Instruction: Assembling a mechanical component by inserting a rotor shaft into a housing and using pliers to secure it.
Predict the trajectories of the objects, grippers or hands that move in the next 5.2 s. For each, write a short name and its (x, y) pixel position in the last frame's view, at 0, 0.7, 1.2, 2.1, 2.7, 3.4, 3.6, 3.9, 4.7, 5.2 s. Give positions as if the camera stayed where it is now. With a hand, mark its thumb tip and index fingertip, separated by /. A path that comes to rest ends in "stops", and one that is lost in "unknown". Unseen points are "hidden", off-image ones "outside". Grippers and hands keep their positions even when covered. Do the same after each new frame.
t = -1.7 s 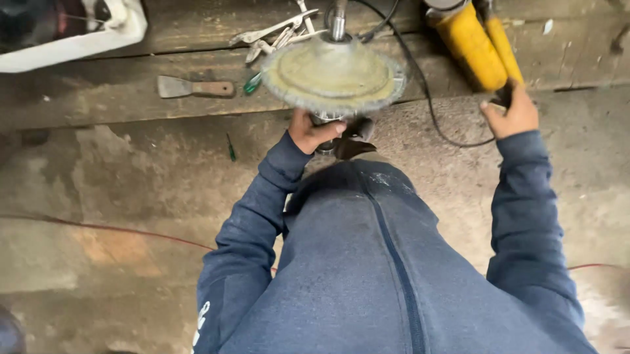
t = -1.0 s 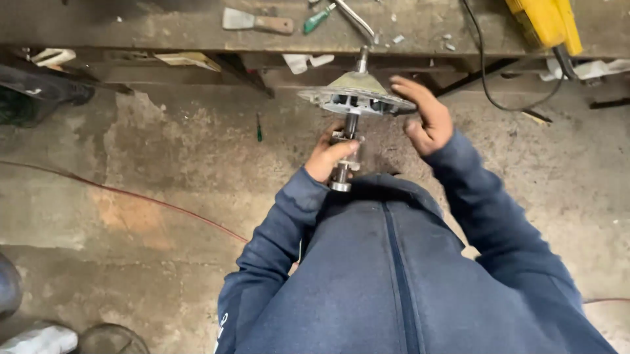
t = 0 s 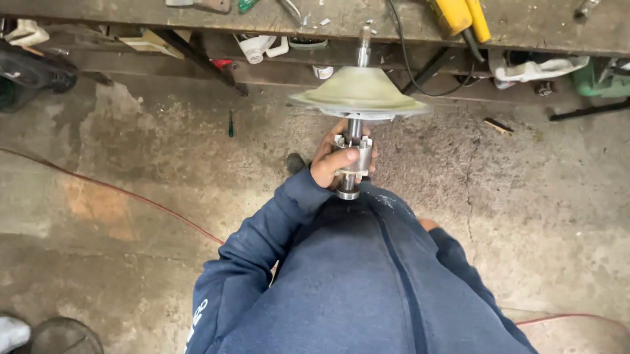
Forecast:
metal shaft with conical housing: (357, 108) (378, 125) (384, 130) (387, 128) (387, 124) (392, 119) (394, 122) (379, 117) (376, 114) (378, 123)
left hand: (357, 153)/(368, 133) (370, 160)/(396, 168) (383, 170)/(393, 162) (402, 171)/(396, 157) (405, 165)/(392, 150) (406, 162)/(392, 146) (407, 162)/(393, 144) (396, 156)/(381, 144) (394, 159)/(374, 141) (386, 161)/(371, 141)
right hand: (408, 217)/(406, 208) (412, 153)/(416, 130) (406, 138)/(411, 129) (408, 139)/(417, 132) (418, 143)/(421, 142) (407, 130)/(411, 127) (414, 136)/(419, 131) (409, 149)/(416, 134) (388, 128)/(396, 138) (392, 137)/(395, 143)

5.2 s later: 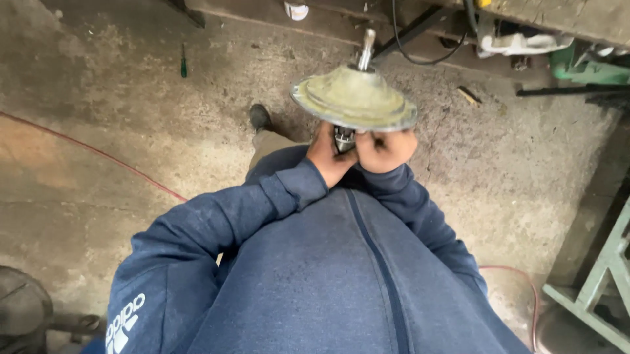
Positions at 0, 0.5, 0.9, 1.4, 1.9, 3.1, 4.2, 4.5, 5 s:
metal shaft with conical housing: (353, 104) (343, 100) (345, 102) (338, 111) (340, 114) (323, 74) (286, 54) (291, 59) (307, 69)
left hand: (357, 147)/(344, 123) (372, 129)/(362, 113) (360, 130)/(353, 119) (361, 128)/(342, 114) (362, 116)/(335, 108) (344, 94)/(321, 70) (289, 62)/(286, 69) (297, 67)/(286, 68) (319, 73)/(309, 80)
right hand: (368, 124)/(370, 131) (369, 109)/(368, 107) (375, 109)/(374, 111) (370, 123)/(372, 121) (368, 118)/(371, 118) (351, 96)/(350, 94) (316, 77)/(318, 77) (319, 86)/(319, 84) (334, 106)/(340, 96)

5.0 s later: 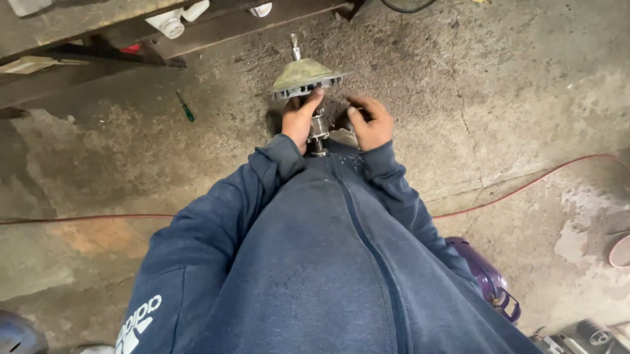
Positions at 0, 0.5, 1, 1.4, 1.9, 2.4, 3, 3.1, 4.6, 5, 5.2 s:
metal shaft with conical housing: (308, 87) (324, 95) (329, 95) (321, 95) (305, 98) (312, 93) (311, 89) stops
left hand: (322, 87)/(313, 93) (343, 114)/(333, 105) (344, 113)/(333, 109) (338, 116)/(323, 110) (325, 114)/(313, 111) (330, 115)/(313, 106) (331, 111)/(308, 101) (335, 111)/(306, 101) (324, 109)/(303, 100) stops
right hand: (348, 108)/(351, 96) (349, 91)/(353, 90) (356, 92)/(359, 97) (352, 94)/(353, 96) (338, 103)/(337, 95) (333, 97)/(333, 90) (334, 93)/(334, 88) (333, 91)/(331, 85) (327, 91)/(327, 80) (329, 88)/(330, 77) (326, 92)/(328, 81)

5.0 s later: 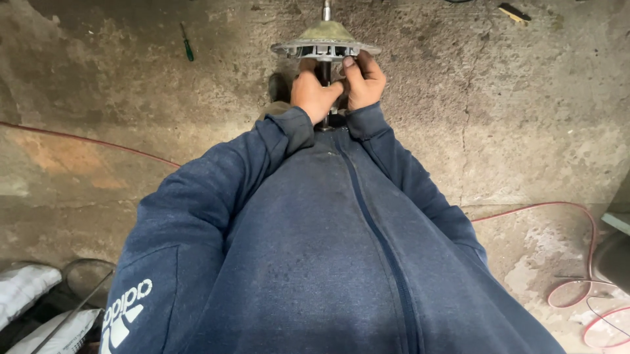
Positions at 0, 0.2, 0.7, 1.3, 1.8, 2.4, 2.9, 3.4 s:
metal shaft with conical housing: (326, 52) (326, 52) (324, 54) (323, 54) (320, 55) (316, 58) (322, 61) (360, 50)
left hand: (339, 82)/(319, 67) (338, 82)/(318, 63) (339, 79)/(322, 71) (340, 79)/(319, 71) (329, 80)/(314, 70) (332, 91)/(306, 74) (336, 86)/(319, 72) (320, 62)/(321, 46)
right hand: (347, 60)/(351, 50) (343, 63)/(348, 52) (337, 65)/(346, 49) (342, 73)/(342, 60) (328, 79)/(343, 67) (334, 79)/(324, 60) (357, 87)/(359, 89) (338, 95)/(339, 90)

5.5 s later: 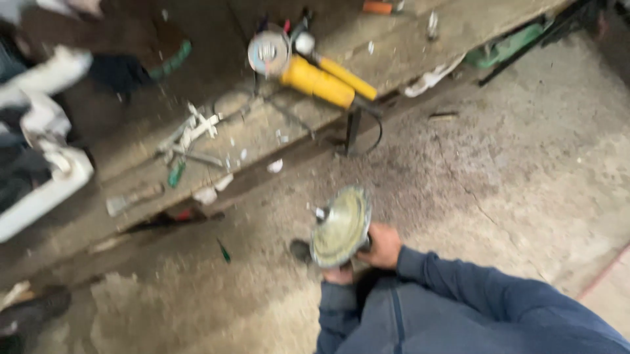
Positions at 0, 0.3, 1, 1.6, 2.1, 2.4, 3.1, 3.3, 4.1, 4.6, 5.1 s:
metal shaft with conical housing: (342, 228) (341, 230) (348, 216) (357, 210) (347, 216) (346, 222) (340, 215) (340, 213) (333, 217) stops
left hand: (335, 262)/(331, 245) (352, 247)/(336, 232) (337, 239)/(342, 229) (332, 239)/(331, 226) (325, 231)/(328, 224) (327, 240)/(329, 233) (319, 234)/(319, 231) (321, 231)/(319, 227) (322, 242)/(328, 221) (327, 239)/(326, 228) (327, 236)/(324, 233)
right hand: (355, 252)/(363, 231) (357, 251)/(363, 229) (357, 241)/(364, 215) (355, 235)/(363, 227) (369, 233)/(368, 239) (366, 238)/(367, 249) (363, 240)/(360, 246) (366, 238)/(361, 245) (363, 240)/(359, 244) (360, 244)/(358, 248) (360, 245)/(357, 245)

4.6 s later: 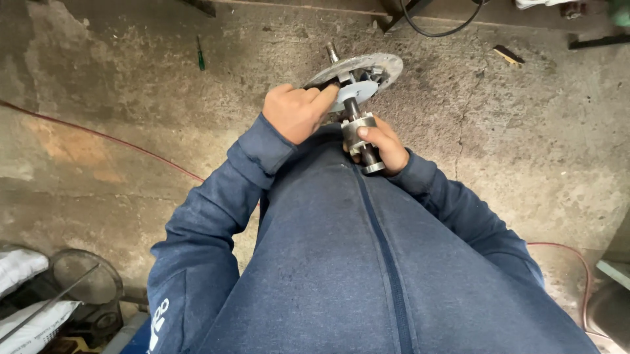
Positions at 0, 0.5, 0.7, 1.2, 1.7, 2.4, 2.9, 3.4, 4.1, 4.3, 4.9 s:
metal shaft with conical housing: (348, 89) (348, 89) (348, 86) (354, 87) (348, 89) (366, 84) (374, 53) outside outside outside outside
left hand: (329, 104)/(335, 90) (331, 100)/(329, 95) (330, 99)/(331, 92) (320, 105)/(322, 106) (340, 119)/(342, 90) (346, 93)/(347, 90) (347, 79)/(353, 55) outside outside outside outside
right hand: (357, 130)/(350, 132) (356, 130)/(350, 129) (354, 129)/(350, 127) (368, 126)/(354, 130) (367, 135)/(348, 138) (372, 129)/(355, 125) (382, 101)/(365, 100) outside outside outside outside

